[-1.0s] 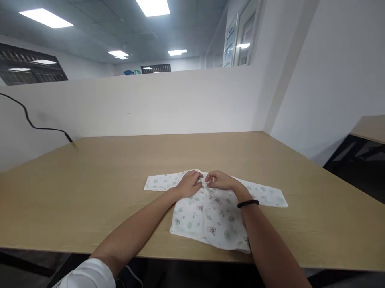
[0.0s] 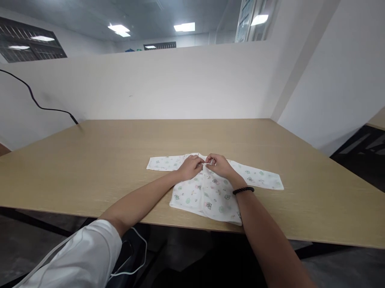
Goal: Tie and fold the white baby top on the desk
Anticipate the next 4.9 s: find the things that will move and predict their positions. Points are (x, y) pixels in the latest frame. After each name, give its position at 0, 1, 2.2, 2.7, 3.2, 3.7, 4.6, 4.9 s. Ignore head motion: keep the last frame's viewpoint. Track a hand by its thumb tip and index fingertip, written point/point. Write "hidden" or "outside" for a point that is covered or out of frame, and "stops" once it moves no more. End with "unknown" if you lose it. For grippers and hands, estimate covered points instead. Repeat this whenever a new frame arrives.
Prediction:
white patterned baby top: (206, 186) (204, 186) (203, 186) (204, 186) (203, 185) (202, 175) (204, 178) (205, 177)

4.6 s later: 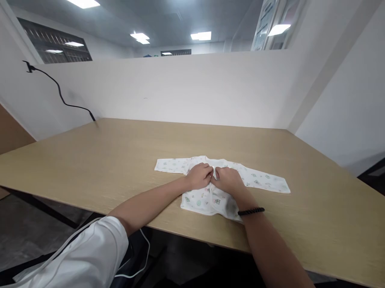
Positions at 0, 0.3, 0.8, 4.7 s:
right hand: (213, 176)/(218, 178) (217, 175)/(220, 178) stops

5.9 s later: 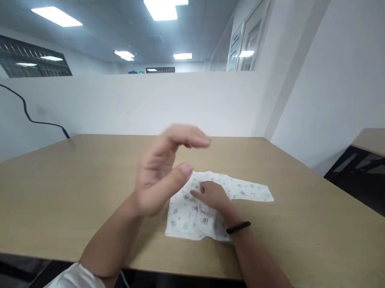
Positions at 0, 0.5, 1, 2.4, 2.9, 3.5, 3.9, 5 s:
left hand: (197, 161)/(208, 149) (202, 194)/(202, 195) (200, 189)/(201, 192) (202, 189)/(199, 188) (202, 189)/(200, 186) (200, 190)/(202, 188) (198, 189)/(201, 188) (197, 190)/(201, 186)
right hand: (195, 192)/(205, 195) (205, 189)/(208, 188) (206, 192)/(205, 190) (204, 193)/(202, 191) (205, 190)/(204, 189) (204, 192)/(202, 189) (204, 191)/(202, 190) (207, 189)/(203, 189)

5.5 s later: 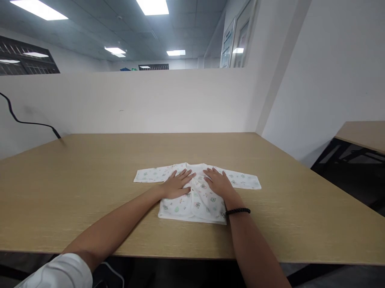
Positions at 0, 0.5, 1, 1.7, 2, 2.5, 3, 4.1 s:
white patterned baby top: (194, 193) (190, 186) (193, 187) stops
left hand: (190, 189)/(196, 176) (189, 185)/(194, 174) (194, 190)/(193, 190) (197, 188)/(191, 191) (197, 186)/(190, 189) (197, 187)/(190, 191) (194, 188)/(190, 190) (193, 198)/(198, 179)
right hand: (207, 179)/(203, 173) (190, 192)/(195, 190) (198, 183)/(200, 183) (198, 184)/(199, 188) (197, 187)/(196, 188) (198, 188)/(196, 188) (197, 187)/(196, 187) (194, 187)/(197, 189)

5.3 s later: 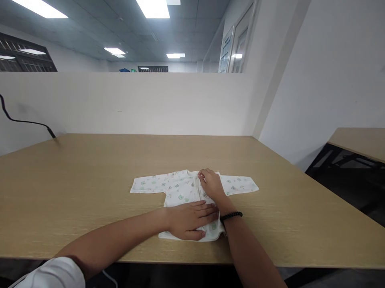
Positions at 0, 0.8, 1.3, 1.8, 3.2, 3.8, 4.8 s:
white patterned baby top: (191, 199) (191, 201) (188, 198) (183, 195) (180, 192) stops
left hand: (206, 240)/(222, 219) (193, 194)/(193, 178) (188, 186)/(186, 172) (172, 174)/(167, 166) (182, 184)/(188, 177) unknown
right hand: (201, 177)/(199, 177) (203, 183)/(194, 183) (203, 180)/(197, 175) (216, 178)/(215, 172) (181, 224)/(175, 220) (184, 219)/(178, 219) (183, 223)/(178, 219)

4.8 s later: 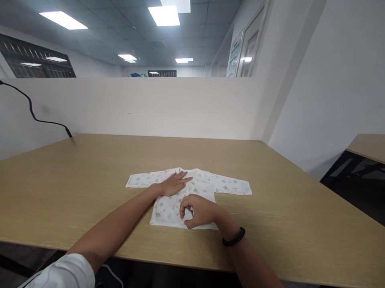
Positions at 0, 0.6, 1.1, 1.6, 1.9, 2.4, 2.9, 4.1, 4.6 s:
white patterned baby top: (185, 194) (185, 194) (185, 194) (186, 196) (188, 196) (188, 196) (188, 197) (189, 199) (190, 161)
left hand: (187, 185)/(192, 179) (187, 185)/(193, 180) (188, 187)/(193, 178) (171, 179)/(173, 190) (167, 204)/(160, 215) (170, 199)/(164, 213) (193, 189)/(196, 175) (170, 174)/(170, 174) (166, 157)/(165, 158)
right hand: (188, 226)/(183, 221) (187, 220)/(185, 217) (184, 222)/(182, 222) (192, 195)/(190, 196) (193, 211)/(195, 201) (209, 224)/(199, 203) (199, 228)/(198, 225) (213, 178)/(215, 177) (217, 167)/(222, 168)

